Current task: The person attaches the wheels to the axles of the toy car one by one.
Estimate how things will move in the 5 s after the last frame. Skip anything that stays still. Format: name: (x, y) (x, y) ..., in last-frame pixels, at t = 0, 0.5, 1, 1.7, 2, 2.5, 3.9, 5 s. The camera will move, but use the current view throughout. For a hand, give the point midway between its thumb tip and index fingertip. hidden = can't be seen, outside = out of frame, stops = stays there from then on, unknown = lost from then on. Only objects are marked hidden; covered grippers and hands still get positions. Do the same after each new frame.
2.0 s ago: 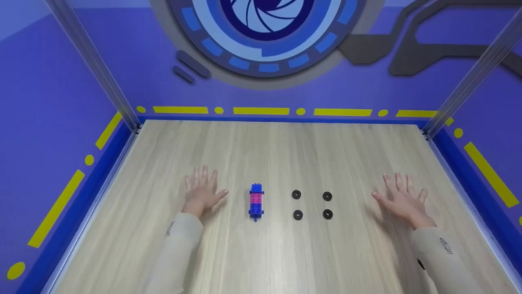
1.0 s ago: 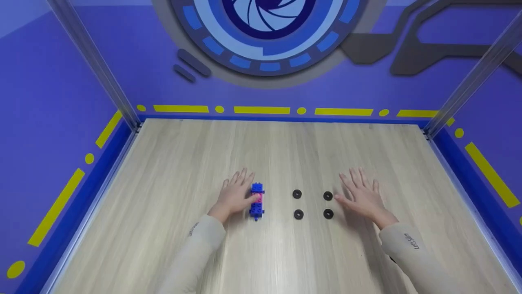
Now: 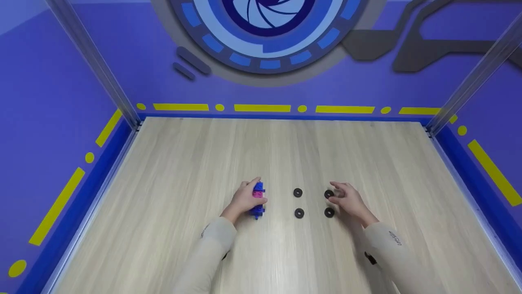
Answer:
blue and pink toy car: (259, 200) (258, 200) (259, 200) (258, 199) (254, 198) (253, 199) (268, 205) (278, 211)
black toy wheel: (329, 194) (329, 194) (329, 194) (329, 194) (329, 194) (329, 193) (313, 187) (293, 199)
left hand: (266, 190) (265, 191) (265, 192) (263, 191) (258, 190) (256, 191) (271, 197) (283, 201)
right hand: (333, 193) (332, 194) (331, 196) (330, 197) (330, 196) (330, 196) (314, 190) (296, 202)

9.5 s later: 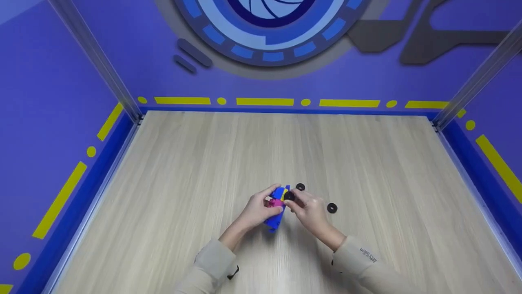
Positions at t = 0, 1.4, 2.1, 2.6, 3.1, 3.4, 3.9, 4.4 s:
right hand: (288, 200) (298, 207) (304, 211) (302, 210) (302, 211) (303, 212) (300, 208) (296, 211)

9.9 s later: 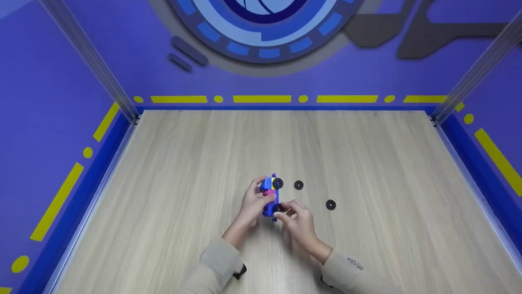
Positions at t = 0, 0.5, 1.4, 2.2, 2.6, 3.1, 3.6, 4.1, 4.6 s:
blue and pink toy car: (271, 196) (273, 198) (273, 201) (279, 209) (280, 211) (280, 208) (280, 206) (278, 207) (275, 209)
black toy wheel: (277, 183) (280, 185) (284, 197) (288, 218) (287, 221) (290, 218) hidden hidden hidden
black toy wheel: (278, 208) (280, 211) (272, 219) hidden hidden hidden hidden hidden hidden
left hand: (272, 188) (275, 189) (276, 195) (286, 212) (286, 214) (278, 206) (269, 202) stops
right hand: (279, 212) (281, 214) (292, 204) (291, 208) (290, 213) (295, 212) (296, 215) (293, 219) (288, 223)

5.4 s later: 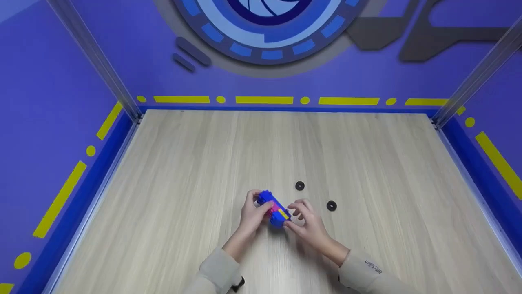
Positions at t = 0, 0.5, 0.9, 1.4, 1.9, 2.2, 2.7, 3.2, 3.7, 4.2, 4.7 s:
black toy wheel: (331, 206) (331, 206) (331, 206) (331, 206) (334, 206) (335, 206) (335, 206) (329, 203) (317, 204) (307, 209) (299, 216)
right hand: (289, 218) (306, 205) (317, 205) (329, 204) (334, 207) (335, 209) (336, 209) (329, 206) (318, 208) (309, 213) (299, 220)

